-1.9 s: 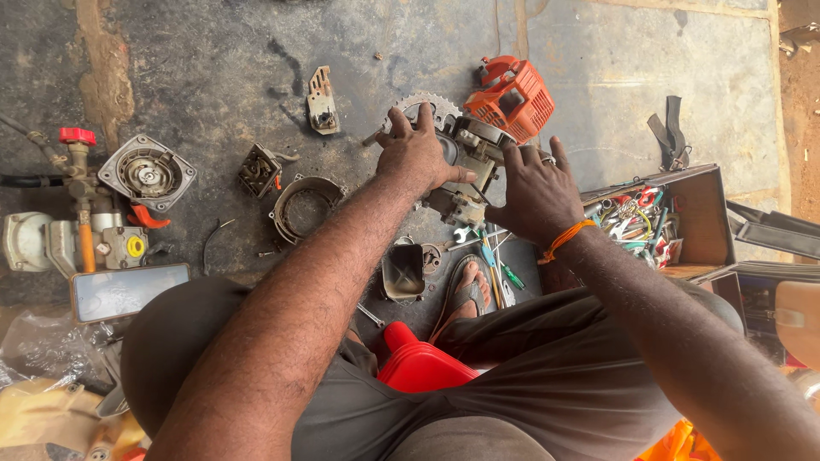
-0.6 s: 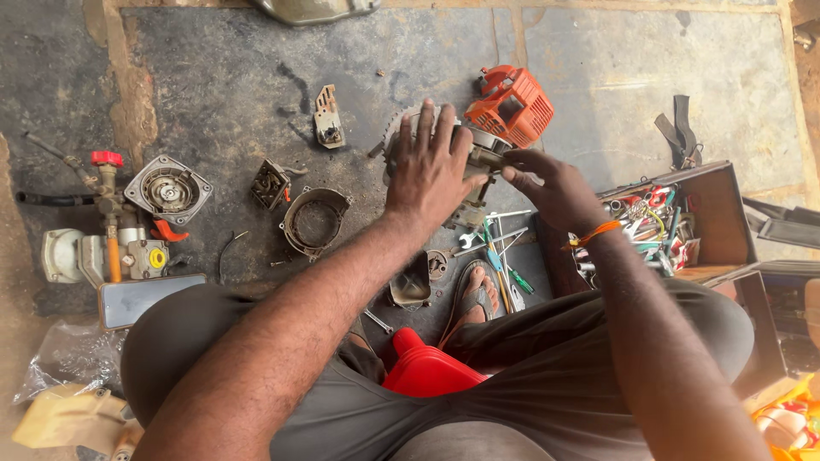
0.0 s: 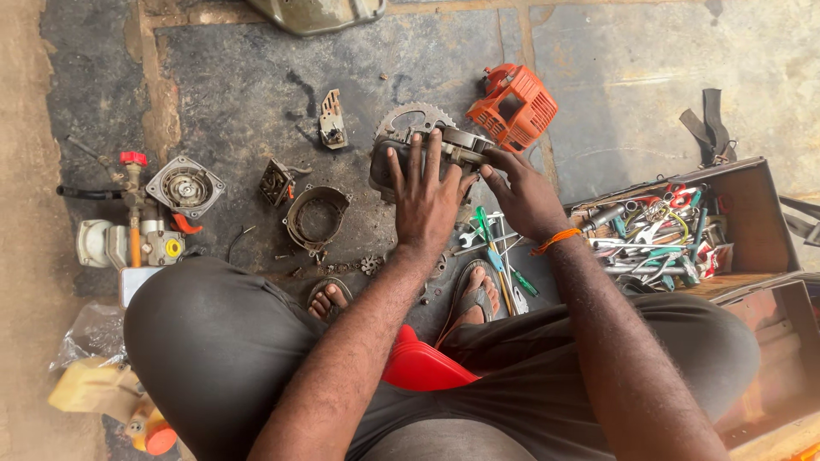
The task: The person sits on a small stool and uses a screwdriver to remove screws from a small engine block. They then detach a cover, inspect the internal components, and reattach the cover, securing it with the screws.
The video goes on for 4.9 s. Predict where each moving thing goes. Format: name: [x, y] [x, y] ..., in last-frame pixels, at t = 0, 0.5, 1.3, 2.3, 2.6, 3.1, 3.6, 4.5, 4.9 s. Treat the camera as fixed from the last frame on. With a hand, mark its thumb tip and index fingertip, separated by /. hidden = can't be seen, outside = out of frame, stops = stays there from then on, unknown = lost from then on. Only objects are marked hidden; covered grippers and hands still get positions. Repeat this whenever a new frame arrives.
small metal engine block with black cover: [433, 166] [431, 163] [428, 158] [432, 154] [427, 147] [432, 147] [429, 161] [416, 159] [417, 158]
left hand: [474, 179]/[448, 173] [476, 176]/[442, 177] [461, 160]/[399, 129] [459, 139]/[389, 93] [462, 138]/[395, 98] [442, 120]/[404, 108] [418, 114]/[378, 96] [417, 132]/[361, 104] [427, 140]/[366, 111]
right hand: [485, 169]/[486, 152] [486, 197]/[486, 148] [473, 177]/[484, 156] [465, 156]/[479, 153] [461, 155]/[475, 154] [462, 154]/[478, 153] [456, 154]/[461, 132] [426, 141]/[431, 156] [432, 140]/[440, 153]

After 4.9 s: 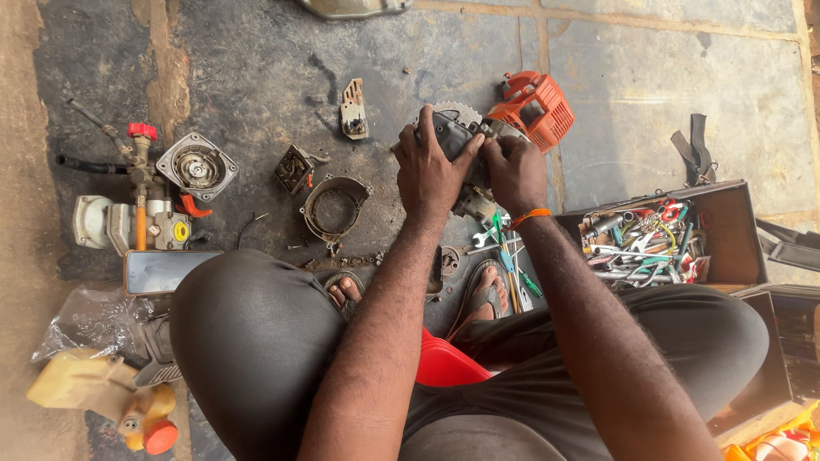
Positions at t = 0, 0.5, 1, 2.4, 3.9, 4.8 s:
small metal engine block with black cover: [469, 156] [471, 156] [486, 164] [481, 163] [463, 162] [470, 162]
teal-handled screwdriver: hidden hidden hidden [559, 160] [475, 129] hidden
left hand: [484, 140]/[424, 106] [483, 144]/[423, 109] [492, 137]/[423, 99] [473, 173]/[444, 103] [482, 179]/[453, 119] [475, 168]/[454, 105]
right hand: [487, 140]/[489, 154] [492, 140]/[486, 156] [545, 187]/[542, 202] [552, 167]/[567, 169] [453, 154]/[481, 143] [446, 160]/[473, 143]

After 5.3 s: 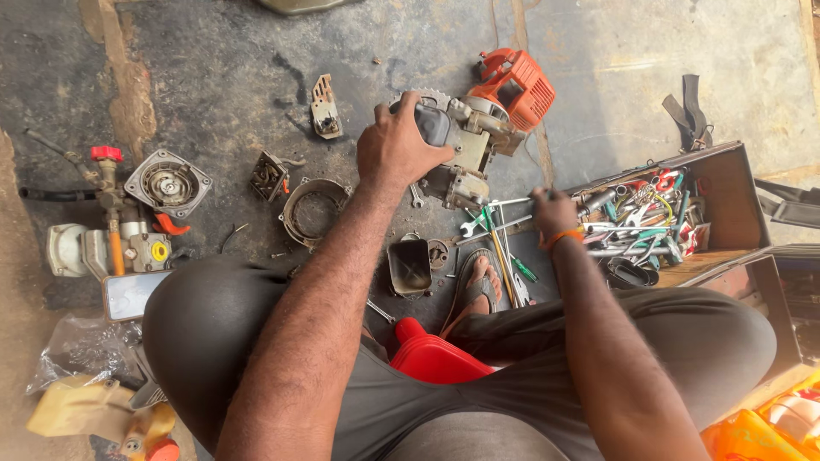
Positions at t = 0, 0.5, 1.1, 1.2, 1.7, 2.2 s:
small metal engine block with black cover: [461, 146] [457, 146] [462, 158] [467, 151] [446, 113] [448, 156]
left hand: [449, 152]/[413, 94] [440, 155]/[409, 87] [448, 169]/[409, 113] [451, 164]/[413, 105] [433, 126]/[374, 91] [448, 177]/[378, 149]
right hand: [531, 184]/[527, 182] [492, 159]/[457, 172] [499, 169]/[456, 177] [506, 163]/[463, 168] [503, 139]/[469, 158] [513, 179]/[458, 204]

